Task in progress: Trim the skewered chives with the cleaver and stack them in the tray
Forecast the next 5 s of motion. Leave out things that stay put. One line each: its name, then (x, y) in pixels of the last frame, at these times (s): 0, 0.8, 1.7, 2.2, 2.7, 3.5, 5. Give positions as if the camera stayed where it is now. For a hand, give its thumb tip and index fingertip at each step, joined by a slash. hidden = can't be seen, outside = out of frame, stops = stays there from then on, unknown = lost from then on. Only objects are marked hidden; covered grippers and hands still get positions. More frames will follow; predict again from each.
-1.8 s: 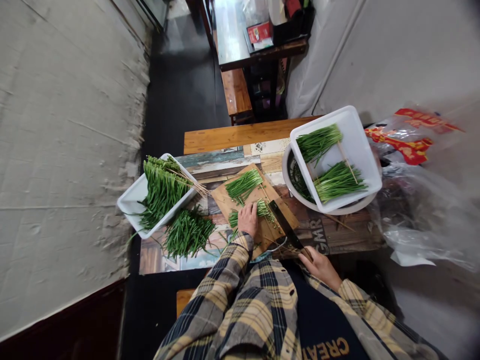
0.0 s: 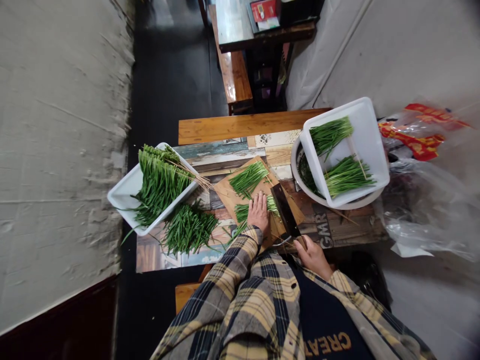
cleaver with wooden handle: (285, 211) (283, 212) (292, 201) (295, 207) (281, 209) stops
skewered chives bunch: (257, 209) (257, 209) (256, 207) (260, 208) (261, 212) (298, 204) (324, 130)
left hand: (267, 211)/(266, 196) (267, 211)/(266, 196) (268, 211)/(265, 195) (267, 211)/(265, 206) (266, 211)/(261, 205) (314, 197)/(309, 194) (281, 186)/(269, 185)
right hand: (296, 243)/(296, 243) (294, 242)/(294, 242) (302, 234)/(302, 230) (313, 241)/(313, 235) (301, 234)/(298, 227) (322, 197)/(314, 199) (353, 122)/(351, 120)

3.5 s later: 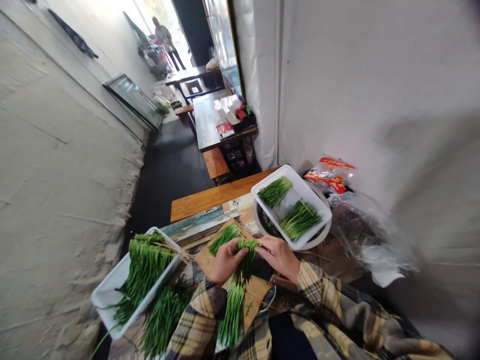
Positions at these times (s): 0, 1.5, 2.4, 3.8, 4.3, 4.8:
skewered chives bunch: (245, 258) (274, 190) (275, 188) (276, 193) stops
skewered chives bunch: (232, 313) (232, 313) (232, 313) (229, 312) (228, 291) (262, 260)
left hand: (251, 250)/(251, 248) (238, 245)/(235, 246) (235, 255)/(234, 254) (229, 289)/(230, 295) (227, 278)/(228, 282) (264, 250)/(262, 253)
right hand: (257, 248)/(256, 251) (289, 182)/(289, 180) (273, 197)/(272, 184) (247, 301)/(246, 306) (245, 284)/(248, 292) (276, 259)/(272, 256)

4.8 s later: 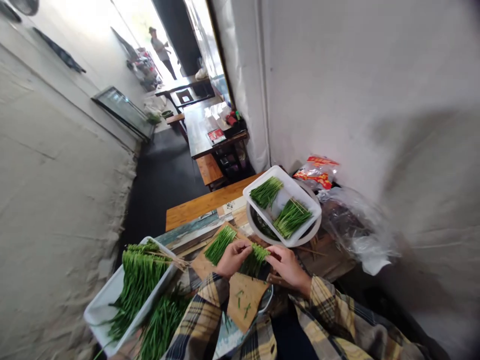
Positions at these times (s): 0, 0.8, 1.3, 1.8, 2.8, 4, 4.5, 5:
cleaver with wooden handle: (259, 271) (259, 271) (259, 271) (259, 271) (254, 269) (262, 276) (258, 288) hidden
skewered chives bunch: (253, 259) (267, 188) (267, 189) (266, 190) (272, 195) stops
skewered chives bunch: hidden hidden hidden hidden hidden (126, 285) (138, 276) (135, 292)
left hand: (254, 248)/(253, 252) (224, 242)/(222, 239) (227, 245)/(226, 244) (224, 255)/(223, 255) (210, 299)/(212, 300) (135, 291)/(137, 286) (144, 272)/(139, 269) (145, 285)/(147, 281)
right hand: (267, 256)/(263, 254) (277, 182)/(278, 181) (285, 191)/(275, 181) (272, 193)/(263, 182) (266, 273)/(259, 269) (272, 320)/(271, 311) (267, 323)/(268, 315) unknown

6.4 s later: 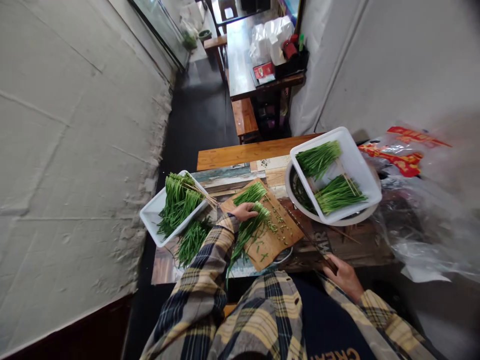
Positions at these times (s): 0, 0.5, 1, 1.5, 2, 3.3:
cleaver with wooden handle: (311, 238) (312, 235) (299, 235) (271, 233) (261, 237) (258, 235)
skewered chives bunch: (250, 225) (266, 216) (257, 224) (260, 222) (261, 221) (263, 220)
left hand: (261, 216)/(259, 215) (267, 206)/(268, 199) (233, 234)/(230, 226) (259, 241)/(245, 219) (252, 242)/(243, 221) (253, 239)/(245, 220)
right hand: (324, 265)/(322, 260) (328, 267)/(327, 264) (314, 263)/(312, 258) (287, 264)/(288, 262) (274, 265)/(276, 264) (270, 261)/(272, 261)

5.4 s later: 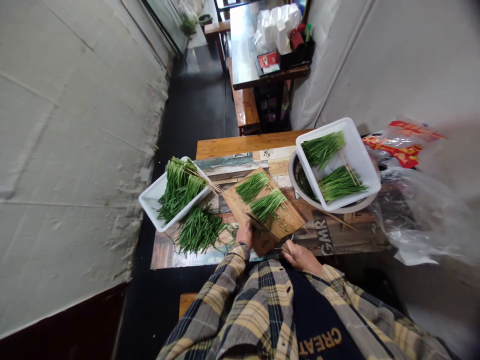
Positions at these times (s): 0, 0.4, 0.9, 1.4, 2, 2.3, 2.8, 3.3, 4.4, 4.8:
cleaver with wooden handle: (264, 229) (289, 236) (301, 214) (303, 209) (290, 208) (286, 208) (284, 207) (284, 210) (306, 221) (323, 209)
skewered chives bunch: (267, 205) (267, 205) (267, 205) (267, 201) (264, 208) (263, 209) (262, 210) (262, 210) (265, 207) (268, 217)
handful of chive leaf tips: hidden (217, 235) (225, 223) stops
right hand: (285, 253)/(285, 250) (302, 251)/(300, 250) (309, 240)/(308, 238) (312, 237)/(311, 235) (303, 234)/(303, 235) (301, 235)/(301, 236) (300, 234)/(301, 236) (298, 236)/(299, 237) (313, 246)/(311, 244) (328, 240)/(324, 239)

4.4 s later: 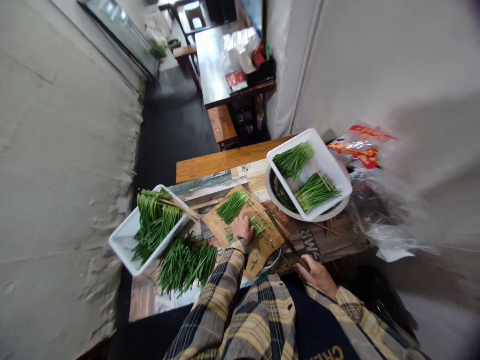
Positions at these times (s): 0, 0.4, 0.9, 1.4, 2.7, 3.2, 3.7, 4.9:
cleaver with wooden handle: (288, 241) (300, 226) (384, 206) (392, 207) (292, 223) (277, 220) (287, 212) (287, 212)
skewered chives bunch: (249, 229) (251, 241) (294, 166) (306, 152) (304, 153) (300, 151) stops
left hand: (252, 228)/(249, 223) (257, 232)/(251, 229) (302, 154)/(296, 154) (312, 138)/(316, 126) (305, 157)/(306, 137) (311, 158)/(317, 141) (304, 154)/(312, 143) (304, 156)/(316, 147)
right hand: (299, 266)/(298, 263) (311, 258)/(309, 256) (371, 243)/(365, 249) (377, 240)/(371, 248) (317, 252)/(313, 248) (291, 243)/(288, 236) (314, 163)/(311, 159) (310, 157)/(305, 159)

